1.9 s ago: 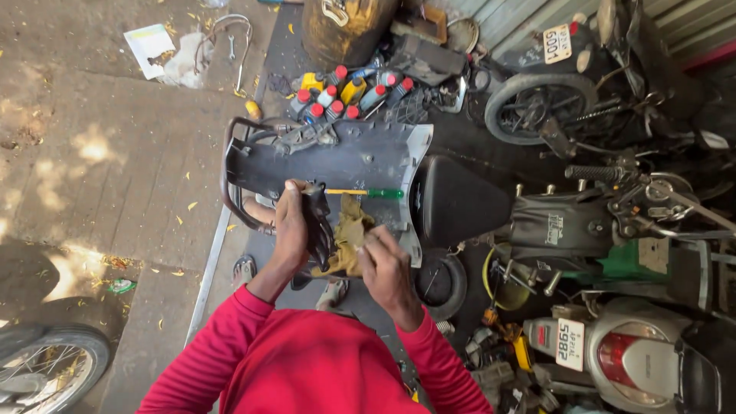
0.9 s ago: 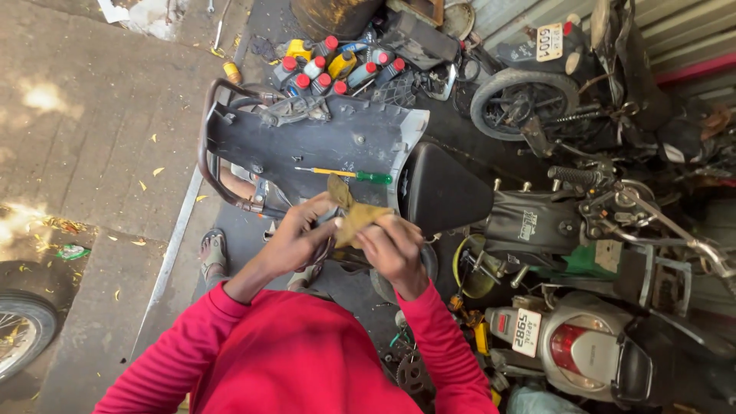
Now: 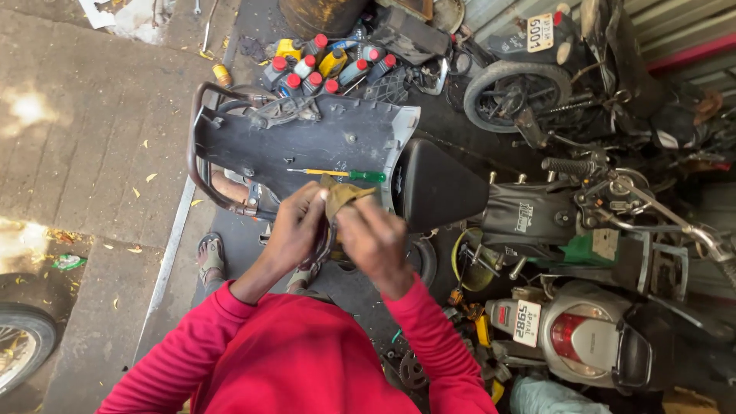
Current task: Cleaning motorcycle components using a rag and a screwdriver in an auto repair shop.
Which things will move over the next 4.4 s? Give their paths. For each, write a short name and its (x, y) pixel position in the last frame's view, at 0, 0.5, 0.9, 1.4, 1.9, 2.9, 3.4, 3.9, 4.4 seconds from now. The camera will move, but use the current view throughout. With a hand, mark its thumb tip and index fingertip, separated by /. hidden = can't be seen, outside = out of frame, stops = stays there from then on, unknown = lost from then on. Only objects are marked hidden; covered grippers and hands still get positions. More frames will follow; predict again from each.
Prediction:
mustard yellow rag: (342, 198) (343, 200) (345, 223) (319, 224) (303, 184) (340, 197) (399, 164) (365, 187) (374, 185)
black motorcycle cover part: (323, 235) (328, 227) (322, 210) (298, 191) (300, 201) (305, 184) (327, 197) (317, 186) (313, 187)
left hand: (327, 197)/(330, 212) (330, 177)/(328, 196) (308, 169)/(317, 189) (277, 152)/(284, 170) (274, 158)/(301, 175) (318, 173)/(311, 178) (352, 200)/(334, 199) (343, 188)/(324, 186) (340, 178)/(330, 181)
right hand: (341, 215)/(346, 213) (344, 211)/(348, 206) (348, 236)/(350, 228) (333, 227)/(330, 214) (302, 190)/(307, 181) (369, 189)/(365, 172) (454, 153)/(422, 131) (390, 197)/(399, 184) (411, 202)/(419, 178)

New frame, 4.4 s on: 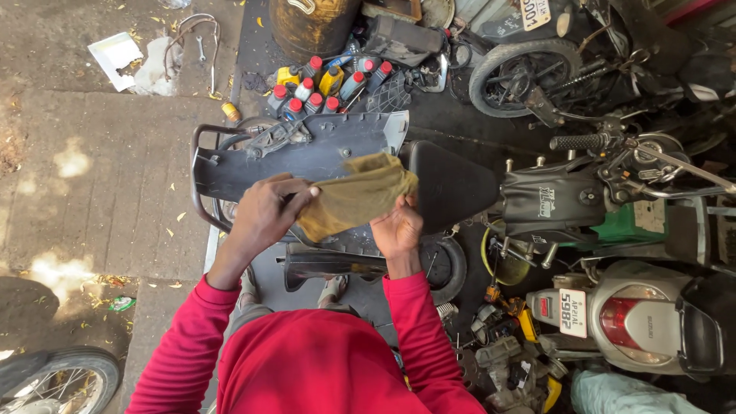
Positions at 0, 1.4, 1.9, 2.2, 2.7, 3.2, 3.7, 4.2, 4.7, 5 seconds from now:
mustard yellow rag: (357, 195) (340, 204) (354, 206) (338, 215) (327, 203) (339, 188) (313, 185) (313, 199) (329, 184) (345, 177)
black motorcycle cover part: (293, 207) hidden (262, 208) (272, 212) (296, 230) (300, 225) (292, 217) (288, 197) (303, 184) (318, 191)
left hand: (317, 194)/(310, 198) (350, 252)/(359, 227) (222, 158)/(250, 160) (232, 159)/(268, 162) (290, 177)/(292, 197) (292, 186)/(305, 188) (277, 164)/(300, 150) (267, 155)/(285, 138) (285, 155)/(300, 140) (302, 162)/(317, 150)
right hand: (399, 206)/(406, 180) (363, 207)/(343, 200) (387, 202)/(354, 188) (354, 223)/(350, 209) (320, 215)/(325, 196) (338, 179)/(335, 182) (314, 203)/(314, 200) (308, 210)/(310, 205) (320, 191)/(321, 175) (312, 191)/(330, 171)

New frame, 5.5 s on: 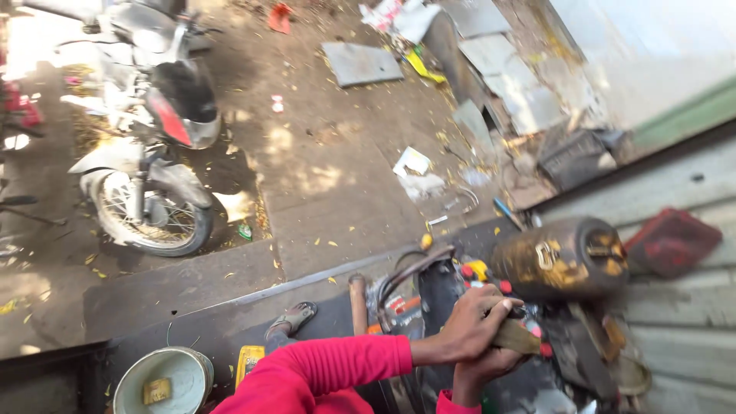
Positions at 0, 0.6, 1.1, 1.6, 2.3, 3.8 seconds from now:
mustard yellow rag: (516, 337) (518, 322) (495, 344) (466, 344) (479, 324) (429, 322)
black motorcycle cover part: (515, 313) hidden hidden (484, 332) (474, 301) (445, 284)
left hand: (507, 305)/(517, 306) (503, 310)/(494, 316) (506, 334)/(492, 326) (504, 318)/(502, 322) (485, 303)/(476, 299) (456, 254)/(455, 269)
right hand: (492, 314)/(510, 321) (499, 304)/(499, 306) (519, 329)/(512, 320) (501, 326)/(490, 307) (497, 315)/(491, 302) (446, 310)/(448, 307)

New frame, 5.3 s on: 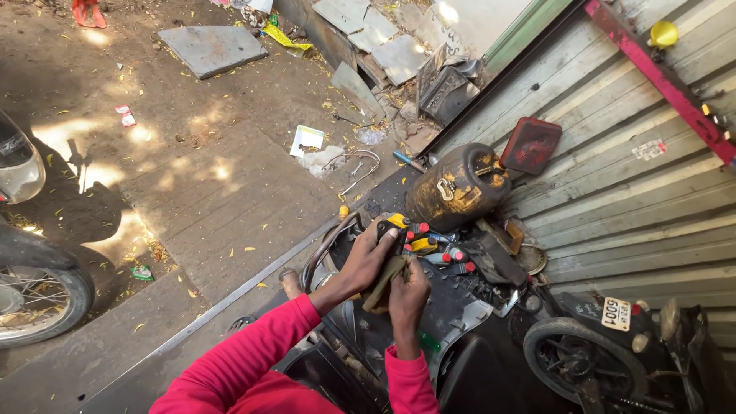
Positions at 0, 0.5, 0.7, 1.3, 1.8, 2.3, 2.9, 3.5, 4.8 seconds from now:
mustard yellow rag: (385, 283) (387, 277) (389, 272) (387, 290) (389, 282) (390, 274) (381, 285) (395, 300) (399, 268)
black motorcycle cover part: (389, 239) (390, 235) (387, 238) (391, 242) (386, 241) (388, 243) (389, 240) (381, 254) (387, 253)
left hand: (396, 230)/(399, 233) (397, 227)/(393, 229) (392, 226)/(389, 232) (394, 228)/(391, 235) (389, 229)/(387, 237) (392, 231)/(387, 239) (393, 229)/(386, 237) (375, 216)/(384, 231) (372, 216)/(399, 232)
right hand: (397, 268)/(398, 259) (395, 268)/(398, 260) (395, 267)/(398, 260) (407, 266)/(403, 259) (393, 274)/(396, 270) (397, 270)/(397, 261) (392, 276)/(396, 269) (431, 283)/(427, 273) (411, 262)/(413, 252)

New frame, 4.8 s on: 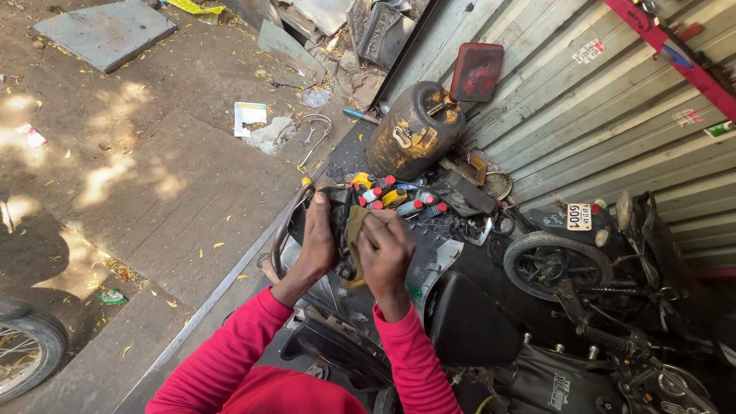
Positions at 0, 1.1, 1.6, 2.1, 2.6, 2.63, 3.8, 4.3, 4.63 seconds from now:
mustard yellow rag: (355, 236) (353, 248) (359, 257) (346, 270) (366, 267) (365, 267) (356, 264) (357, 250) (345, 232)
left hand: (314, 192)/(348, 199) (316, 195)/(350, 202) (294, 185)/(328, 185) (297, 185)/(336, 189) (316, 190)/(337, 178) (321, 193)/(341, 180) (342, 205)/(359, 200) (319, 189)/(345, 190) (329, 199)/(347, 195)
right hand: (366, 227)/(365, 216) (345, 238)/(361, 230) (381, 226)/(374, 229) (352, 259)/(353, 249) (400, 248)/(394, 237) (393, 248)/(388, 236) (364, 239)/(360, 234) (374, 238)/(368, 230) (345, 235)/(348, 227)

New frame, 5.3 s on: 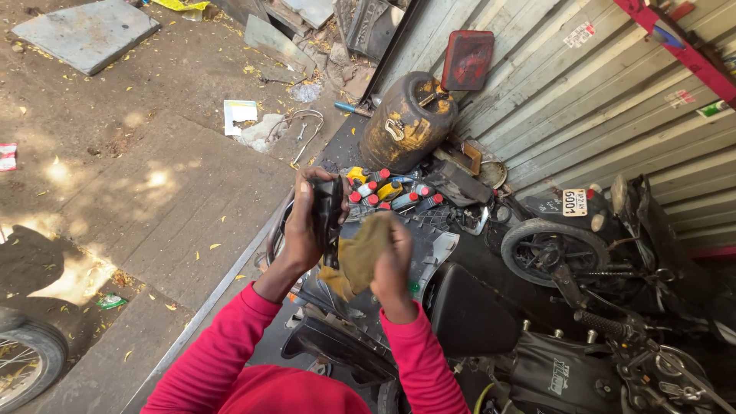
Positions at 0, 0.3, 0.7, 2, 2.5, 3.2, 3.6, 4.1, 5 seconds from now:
mustard yellow rag: (360, 253) (354, 267) (333, 231) (342, 241) (361, 255) (347, 258) (350, 248) (355, 256) (353, 279)
black motorcycle cover part: (327, 216) (330, 219) (339, 202) (340, 215) (329, 225) (343, 220) (344, 222) (330, 230) (316, 288)
left hand: (303, 182)/(327, 180) (302, 181)/(329, 181) (316, 192)/(342, 189) (331, 199)/(346, 197) (304, 181)/(336, 183) (342, 204)/(353, 210) (344, 205)/(355, 213) (311, 194)/(351, 211) (350, 227)/(342, 247)
right hand: (379, 220)/(368, 227) (379, 223)/(372, 224) (340, 227)/(341, 214) (337, 228)/(342, 220) (390, 217)/(387, 209) (353, 233)/(353, 214) (353, 228)/(356, 220) (380, 221)/(381, 216) (361, 259)/(362, 250)

